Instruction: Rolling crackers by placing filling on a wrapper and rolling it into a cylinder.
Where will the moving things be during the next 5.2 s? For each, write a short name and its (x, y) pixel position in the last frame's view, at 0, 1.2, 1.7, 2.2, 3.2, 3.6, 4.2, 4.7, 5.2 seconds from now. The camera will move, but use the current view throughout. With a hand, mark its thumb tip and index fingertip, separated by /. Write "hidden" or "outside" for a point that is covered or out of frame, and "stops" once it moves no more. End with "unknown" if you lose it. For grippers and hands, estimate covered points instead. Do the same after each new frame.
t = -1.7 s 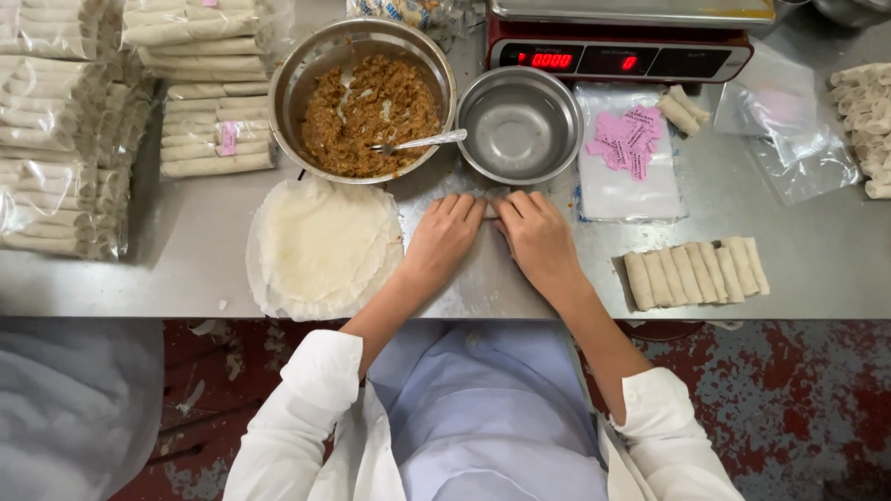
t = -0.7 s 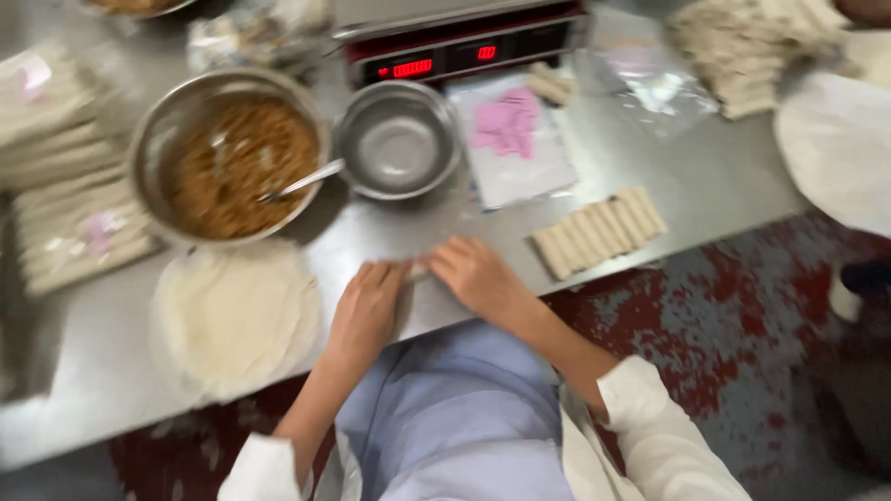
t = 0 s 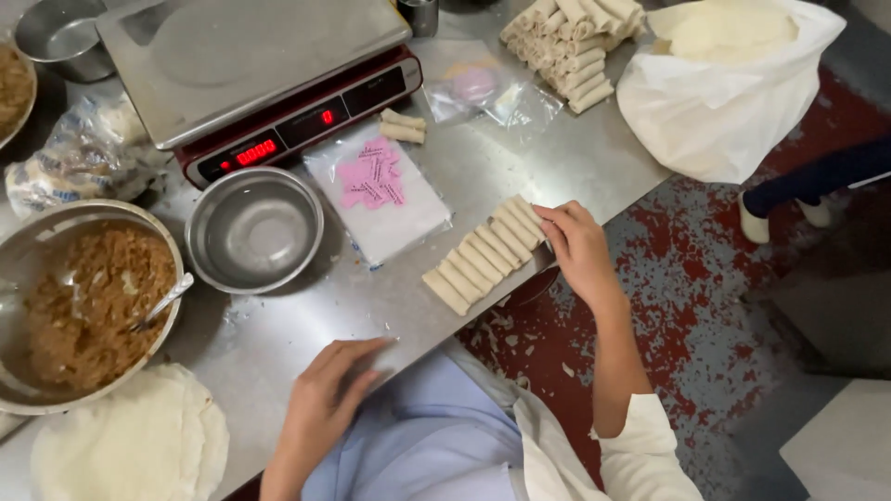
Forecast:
thin wrapper with torn edge: (128, 443) (151, 435) (111, 469) (321, 352) (302, 357) (316, 358) (321, 357) (310, 359) (311, 359)
left hand: (377, 369)/(387, 344) (46, 438)/(22, 442) (63, 456)/(82, 441) (258, 380)/(240, 353) (347, 420)/(331, 406) (323, 363)/(291, 329) (325, 366)/(272, 329) (294, 381)/(253, 346) (281, 395)/(241, 362)
right hand: (545, 224)/(535, 206) (298, 363)/(285, 373) (301, 366)/(279, 350) (343, 316)/(319, 277) (343, 328)/(316, 303) (277, 316)/(247, 313) (275, 285)/(275, 294) (248, 302)/(249, 271) (276, 378)/(251, 324)

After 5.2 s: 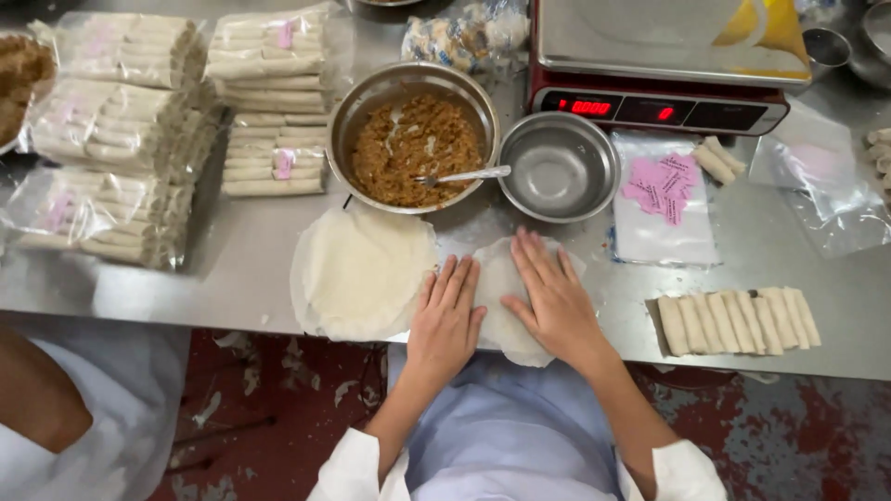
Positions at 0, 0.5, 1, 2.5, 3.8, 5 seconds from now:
thin wrapper with torn edge: (526, 299) (523, 299) (523, 299) (523, 299) (521, 294) (522, 282)
metal fork: (464, 175) (464, 175) (474, 137) (549, 254) (587, 304) (460, 143)
left hand: (485, 309)/(476, 263) (497, 316)/(467, 257) (496, 312)/(463, 252) (476, 321)/(479, 296) (501, 343)/(503, 345) (512, 282)/(511, 273)
right hand: (500, 294)/(511, 241) (530, 240)/(522, 215) (486, 135)/(488, 138) (579, 256)/(581, 254) (647, 300)/(620, 302) (535, 293)/(530, 283)

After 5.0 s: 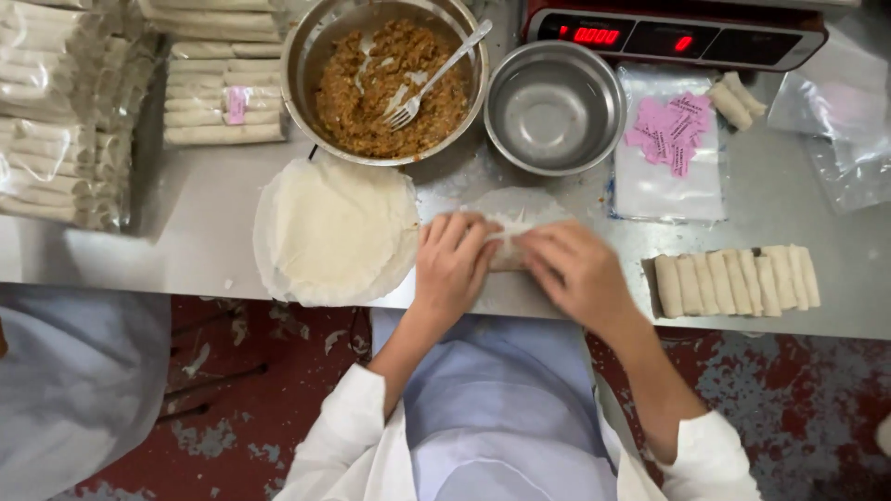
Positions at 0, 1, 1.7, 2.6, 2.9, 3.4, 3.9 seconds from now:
thin wrapper with torn edge: (510, 239) (512, 257) (511, 256) (515, 251) (515, 249) (515, 238) (515, 224)
left hand: (498, 242)/(497, 231) (491, 275)/(489, 249) (469, 255)/(466, 258) (510, 265)/(509, 254) (509, 252)/(508, 251) (507, 258)/(497, 238) (500, 214)/(502, 212)
right hand: (522, 254)/(517, 243) (540, 274)/(538, 255) (561, 264)/(554, 256) (527, 266)/(519, 257) (523, 255)/(524, 255) (527, 239)/(530, 236) (528, 211)/(529, 212)

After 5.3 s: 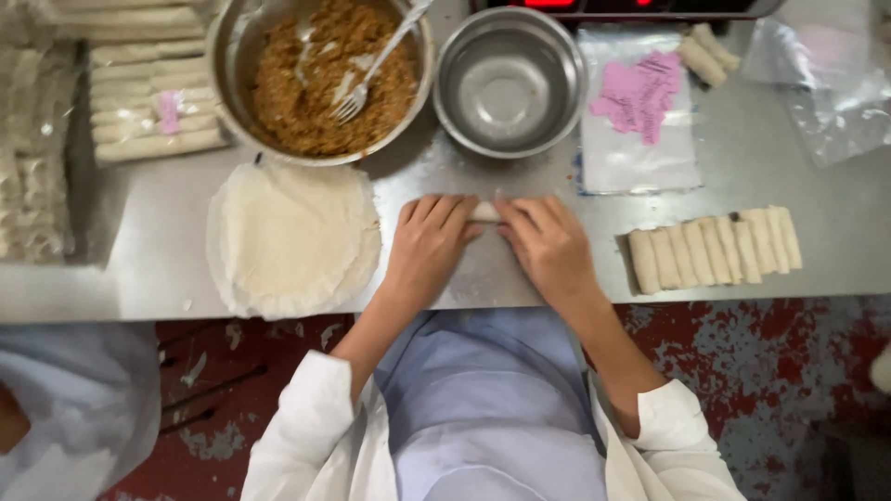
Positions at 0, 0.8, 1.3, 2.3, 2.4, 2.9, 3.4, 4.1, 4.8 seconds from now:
thin wrapper with torn edge: (486, 212) (767, 249) (746, 260) stops
thin round wrapper: (294, 237) (294, 237) (294, 237) (367, 279) (424, 286) (493, 227) (600, 220) (504, 258) (493, 251)
creased round wrapper: hidden hidden hidden (368, 289) (421, 308) (484, 277) (451, 272) (300, 243) (300, 243)
left hand: (486, 229)/(476, 201) (504, 323)/(520, 299) (245, 273)/(237, 252) (340, 279)/(343, 243) (382, 300)/(394, 240) (451, 265)/(430, 246) (420, 267)/(415, 231) (451, 252)/(448, 200) (466, 265)/(465, 241)
right hand: (498, 222)/(499, 208) (760, 268)/(778, 252) (757, 284)/(798, 269) (479, 291)/(481, 236) (461, 302)/(460, 229) (534, 217)/(545, 183) (655, 169)/(649, 173) (512, 240)/(500, 182) (495, 168)/(505, 128)

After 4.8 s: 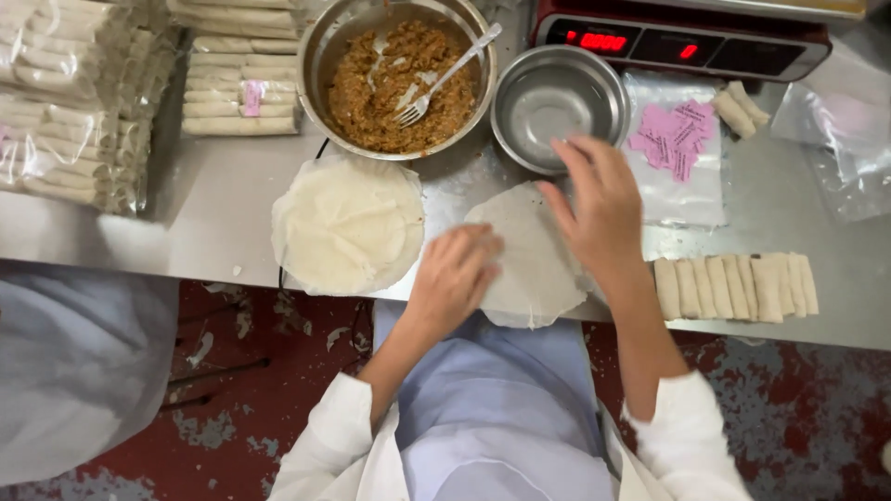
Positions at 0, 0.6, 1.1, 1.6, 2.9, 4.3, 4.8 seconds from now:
metal fork: (448, 75) (448, 75) (448, 75) (447, 83) (546, 199) (593, 288) (582, 275)
left hand: (498, 266)/(500, 244) (484, 242)/(491, 224) (484, 243)/(488, 223) (490, 253)/(481, 206) (482, 265)/(487, 247) (494, 309)/(498, 313) (498, 310)/(497, 314)
right hand: (540, 177)/(554, 142) (496, 247)/(495, 201) (551, 198)/(547, 166) (456, 84)/(457, 65) (578, 204)/(555, 194) (656, 290)/(599, 281) (612, 286)/(610, 280)

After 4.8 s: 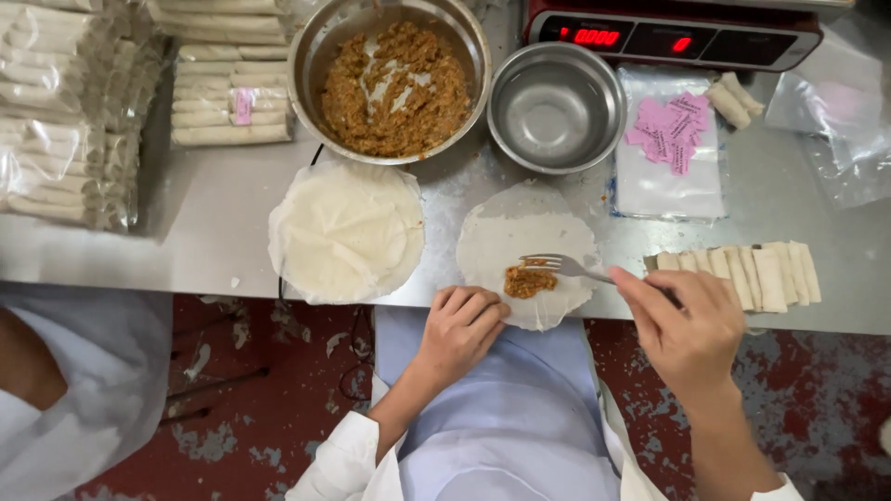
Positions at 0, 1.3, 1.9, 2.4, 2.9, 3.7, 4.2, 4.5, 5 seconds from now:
thin round wrapper: (529, 256) (526, 257) (533, 259) (530, 254) (530, 251) (536, 260) (531, 259) (535, 253) (545, 241)
metal fork: (588, 271) (484, 146) (608, 272) (446, 110) (466, 104) stops
left hand: (503, 310)/(502, 314) (493, 310)/(505, 310) (504, 313)/(504, 316) (520, 268)/(513, 268) (524, 273)/(525, 251) (509, 280)/(508, 256) (476, 271)/(476, 260) (529, 260)/(532, 260) (527, 267)/(528, 263)
right hand: (618, 282)/(616, 275) (508, 137)/(510, 137) (626, 279)/(627, 274) (458, 108)/(455, 114) (535, 277)/(531, 254) (566, 285)/(571, 258) (589, 274)/(582, 257) (546, 267)/(549, 246) (558, 260)/(546, 252)

